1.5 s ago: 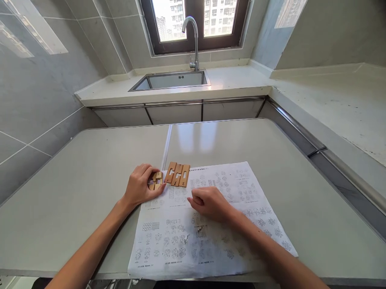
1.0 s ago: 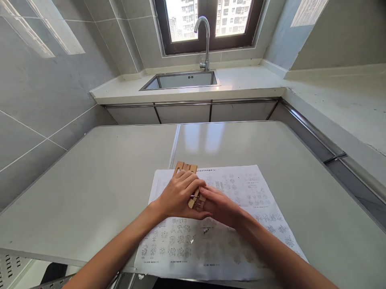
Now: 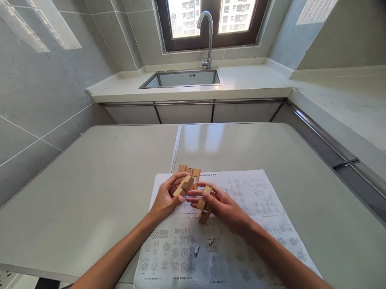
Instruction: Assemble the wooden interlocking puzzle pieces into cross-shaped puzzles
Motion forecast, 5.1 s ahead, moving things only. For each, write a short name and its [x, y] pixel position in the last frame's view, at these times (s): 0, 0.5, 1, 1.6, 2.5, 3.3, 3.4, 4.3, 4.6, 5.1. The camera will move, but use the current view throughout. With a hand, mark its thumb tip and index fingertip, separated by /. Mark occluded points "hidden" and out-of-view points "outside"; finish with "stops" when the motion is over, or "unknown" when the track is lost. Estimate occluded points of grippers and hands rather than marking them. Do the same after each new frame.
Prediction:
notched wooden block: [183, 186] [191, 183] [195, 182] [196, 182] [202, 198] [200, 199] [200, 199] hidden hidden hidden
notched wooden block: [204, 197] [210, 186] [205, 189] [211, 175] [207, 180] [191, 182] [191, 182] [200, 187] [200, 190] [200, 191]
notched wooden block: [206, 213] [208, 209] [208, 209] [208, 209] [208, 209] [208, 211] [207, 211] [200, 187] stops
left hand: [183, 198]/[189, 177] [192, 184]/[196, 176] [198, 189]/[202, 179] [198, 186]/[198, 176] [201, 201]/[200, 194] [190, 179]/[196, 182] [191, 181]/[196, 178] [203, 198]/[198, 174] [205, 203]/[200, 179] [204, 206]/[200, 181]
right hand: [204, 192]/[196, 185] [211, 182]/[208, 185] [209, 185]/[204, 190] [217, 178]/[212, 176] [211, 184]/[208, 178] [211, 216]/[212, 204] [209, 215]/[210, 206] [208, 192]/[207, 189] stops

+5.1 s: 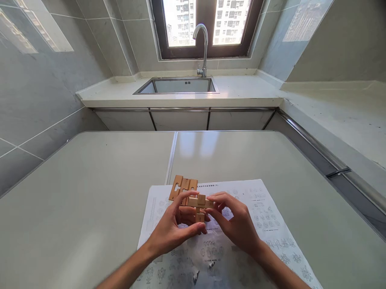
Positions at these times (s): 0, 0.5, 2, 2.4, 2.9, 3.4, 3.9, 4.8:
notched wooden block: hidden hidden [199, 213] [203, 204] [200, 205] [197, 207] [196, 204] [216, 183]
notched wooden block: [201, 208] [200, 209] [186, 195] [189, 198] [194, 207] [196, 207] [196, 209] [216, 183]
notched wooden block: [201, 202] [199, 204] [185, 189] [187, 192] [193, 203] [195, 206] [196, 204] [216, 183]
left hand: [206, 225]/[200, 195] [206, 226]/[198, 198] [193, 204]/[181, 187] [197, 210]/[183, 188] [200, 219]/[189, 197] [200, 218]/[193, 201] [201, 227]/[192, 198] [192, 207]/[191, 188]
right hand: [209, 208]/[207, 202] [208, 208]/[207, 204] [205, 204]/[203, 208] [205, 204]/[211, 211] [202, 207]/[204, 215] [198, 216]/[201, 218] [203, 208]/[200, 214] [223, 186]/[218, 204]

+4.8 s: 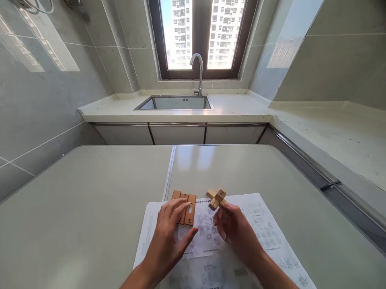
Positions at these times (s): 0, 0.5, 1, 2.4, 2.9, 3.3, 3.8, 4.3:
notched wooden block: [217, 199] [236, 195] [239, 195] stops
notched wooden block: [217, 199] [236, 195] [239, 195] stops
notched wooden block: [217, 199] [236, 195] [239, 195] stops
flat wooden slat with C-shaped notch: [176, 197] [174, 202] [181, 210] [184, 214] [185, 210] [190, 216] [187, 207] [182, 205]
flat wooden slat with C-shaped notch: [183, 198] [183, 204] [189, 214] [192, 221] stops
flat wooden slat with oval slot: [191, 210] [190, 210] [197, 217] [201, 224] [204, 220] stops
left hand: [193, 226]/[192, 205] [188, 225]/[195, 208] [191, 234]/[202, 219] [185, 214]/[182, 221] [184, 207]/[187, 216] [186, 210]/[189, 223] [183, 207]/[189, 208] [180, 209]/[180, 206]
right hand: [224, 202]/[220, 222] [234, 196]/[234, 202] [238, 195]/[236, 198] [197, 233]/[200, 210] [199, 232]/[207, 207] [202, 238]/[210, 209] [200, 235]/[209, 207] [200, 232]/[207, 206]

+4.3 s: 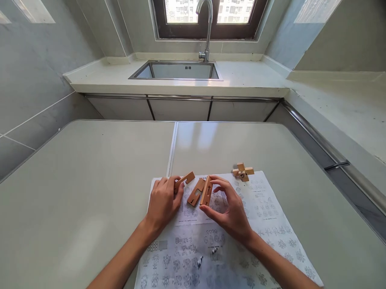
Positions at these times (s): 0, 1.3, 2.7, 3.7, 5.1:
flat wooden slat with oval slot: [206, 192] [208, 189] [211, 194] [211, 195] [204, 199]
left hand: [182, 184]/[181, 181] [196, 197]/[193, 197] [189, 182]/[190, 186] [189, 183]/[190, 189] [187, 189]/[187, 191]
right hand: [202, 204]/[209, 182] [204, 201]/[211, 182] [207, 211]/[216, 184] [208, 214]/[215, 186] [207, 211]/[206, 182]

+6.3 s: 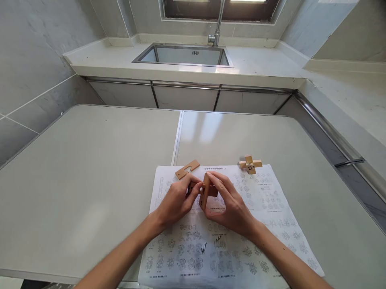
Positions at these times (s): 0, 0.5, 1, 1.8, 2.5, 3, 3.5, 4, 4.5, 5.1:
flat wooden slat with C-shaped notch: [188, 169] [188, 169] [188, 169] [188, 169] [188, 169] [188, 169] [194, 177] [201, 185] [205, 182] [210, 184]
flat wooden slat with C-shaped notch: [205, 189] [205, 188] [205, 190] [204, 189] [190, 162] [178, 160] [194, 171] stops
flat wooden slat with oval slot: [205, 191] [206, 190] [205, 191] [206, 191] [190, 160] [177, 157] [196, 168] [197, 170] [193, 167] [194, 168]
left hand: [201, 185]/[202, 188] [199, 183]/[199, 186] [200, 185]/[201, 188] [199, 184]/[200, 187] [186, 165]/[189, 169] [182, 162]/[184, 167] [198, 175]/[200, 176] [199, 176]/[200, 178] [197, 174]/[196, 181] [197, 174]/[197, 181]
right hand: [209, 202]/[207, 175] [209, 202]/[209, 173] [209, 203]/[208, 175] [210, 202]/[208, 174] [208, 197]/[213, 168] [210, 195]/[209, 171] [206, 198]/[202, 176] [205, 198]/[198, 185] [211, 195]/[206, 188] [212, 188]/[212, 182]

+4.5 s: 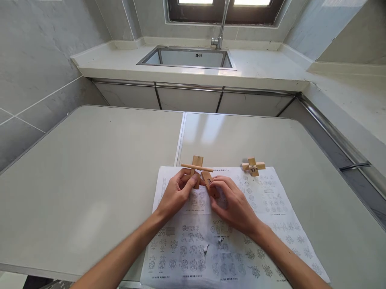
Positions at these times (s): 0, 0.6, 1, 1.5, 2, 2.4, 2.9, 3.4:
flat wooden slat with C-shaped notch: [209, 183] [214, 185] [214, 186] [231, 174] [234, 177] [227, 181] [228, 183] [222, 180]
flat wooden slat with C-shaped notch: [197, 171] [197, 172] [197, 172] [196, 171] [204, 178] [208, 182] [209, 183] [212, 184]
flat wooden slat with oval slot: [197, 168] [197, 168] [197, 168] [197, 168] [205, 173] [207, 176] [208, 175] [213, 178]
left hand: [200, 174]/[199, 182] [201, 175]/[200, 181] [201, 175]/[200, 181] [201, 175]/[201, 181] [204, 180]/[210, 182] [208, 185]/[211, 190] [209, 184]/[211, 194] [211, 193]/[215, 197]
right hand: [214, 196]/[209, 189] [215, 189]/[215, 183] [216, 188]/[211, 186] [231, 173]/[229, 183] [234, 175]/[224, 177] [229, 179]/[213, 175] [229, 180]/[220, 178] [225, 182]/[220, 186]

